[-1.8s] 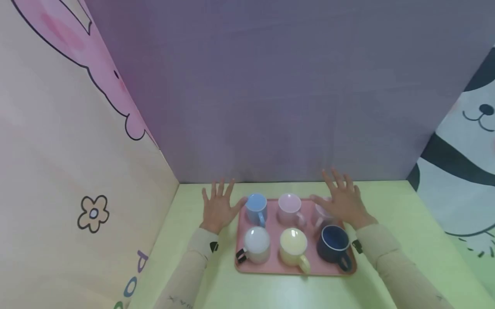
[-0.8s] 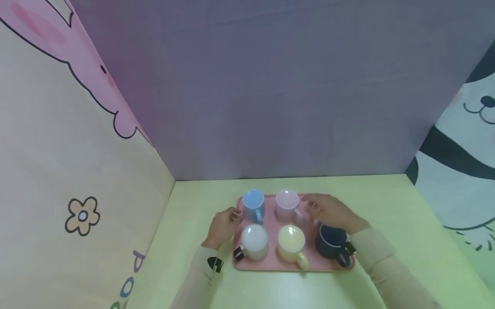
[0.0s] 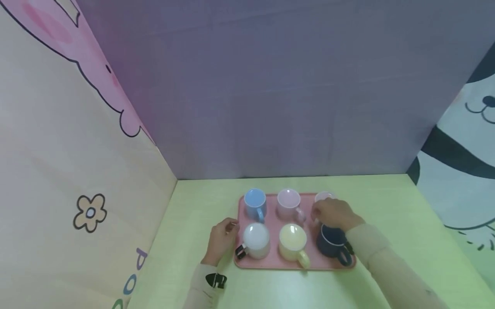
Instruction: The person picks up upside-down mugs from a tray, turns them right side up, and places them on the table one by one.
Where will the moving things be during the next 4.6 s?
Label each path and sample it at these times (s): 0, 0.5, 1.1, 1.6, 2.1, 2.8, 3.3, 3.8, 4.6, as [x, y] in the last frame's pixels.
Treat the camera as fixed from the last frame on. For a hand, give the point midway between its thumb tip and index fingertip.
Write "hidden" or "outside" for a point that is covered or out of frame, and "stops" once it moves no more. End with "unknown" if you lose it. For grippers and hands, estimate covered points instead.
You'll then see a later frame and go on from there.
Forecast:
tall pink mug: [323, 206] [323, 206] [323, 206] [325, 205] [326, 205] [333, 205] [331, 204] [341, 195] [336, 187]
left hand: [240, 223] [244, 221] [248, 216] [250, 216] [251, 217] [250, 217] [253, 214] [255, 213] [265, 209]
right hand: [315, 215] [318, 218] [321, 216] [320, 220] [319, 219] [326, 213] [335, 206] [347, 199] [336, 201]

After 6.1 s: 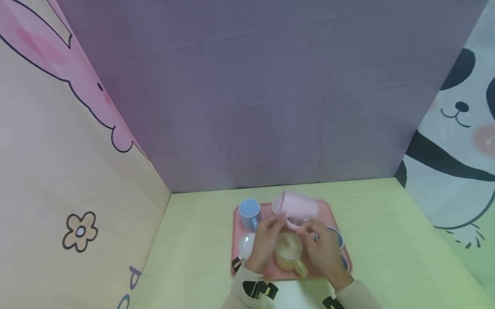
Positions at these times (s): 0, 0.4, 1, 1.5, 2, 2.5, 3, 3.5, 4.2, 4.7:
tall pink mug: [299, 207] [296, 209] [294, 209] [289, 210] [280, 211] [258, 209] [240, 206] [222, 205] [216, 203] [216, 198]
left hand: [289, 218] [289, 220] [293, 222] [292, 222] [282, 221] [257, 212] [238, 212] [225, 212] [223, 213] [220, 208]
right hand: [299, 230] [296, 234] [295, 234] [292, 237] [298, 235] [318, 233] [329, 233] [339, 235] [340, 238] [340, 242]

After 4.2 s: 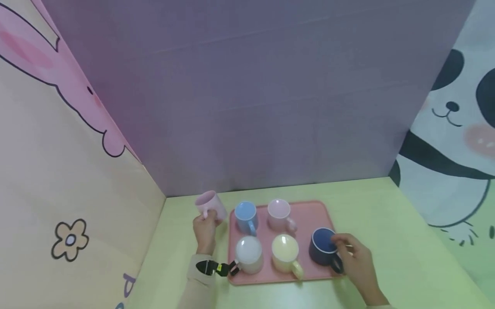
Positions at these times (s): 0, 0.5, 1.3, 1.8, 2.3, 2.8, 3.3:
right hand: [336, 240] [337, 244] [337, 249] [340, 252] [340, 258] stops

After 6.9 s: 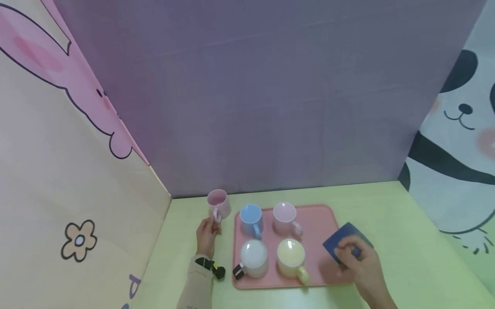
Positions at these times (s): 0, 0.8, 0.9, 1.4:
right hand: [338, 250] [337, 278] [337, 278] [339, 274]

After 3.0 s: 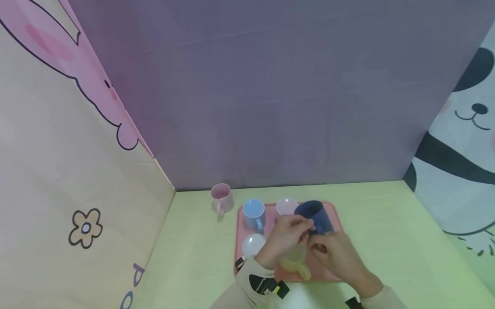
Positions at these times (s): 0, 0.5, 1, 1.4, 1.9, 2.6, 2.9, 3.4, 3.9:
navy blue mug: [314, 220] [318, 218] [320, 221] [322, 218] [312, 212] [272, 190] [251, 177] [242, 175] [240, 183]
left hand: [316, 225] [314, 228] [320, 230] [320, 229] [306, 220] [277, 204] [256, 191] [245, 187] [241, 194]
right hand: [311, 249] [311, 246] [315, 251] [318, 255] [320, 254] [348, 257] [356, 264] [361, 270] [353, 273]

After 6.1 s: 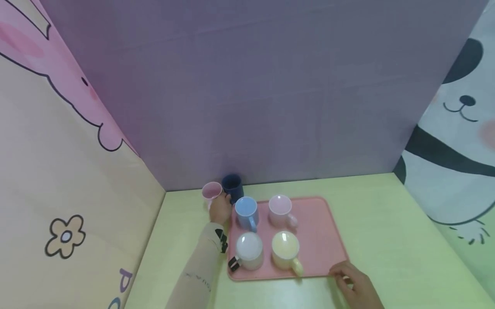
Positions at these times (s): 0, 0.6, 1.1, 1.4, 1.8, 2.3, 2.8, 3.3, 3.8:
left hand: [230, 197] [229, 200] [233, 210] [246, 222] [254, 225] [257, 227] [255, 227] [249, 226] [239, 223]
right hand: [333, 275] [330, 275] [326, 271] [326, 270] [328, 266] [329, 234] [326, 215] [322, 214] [320, 218]

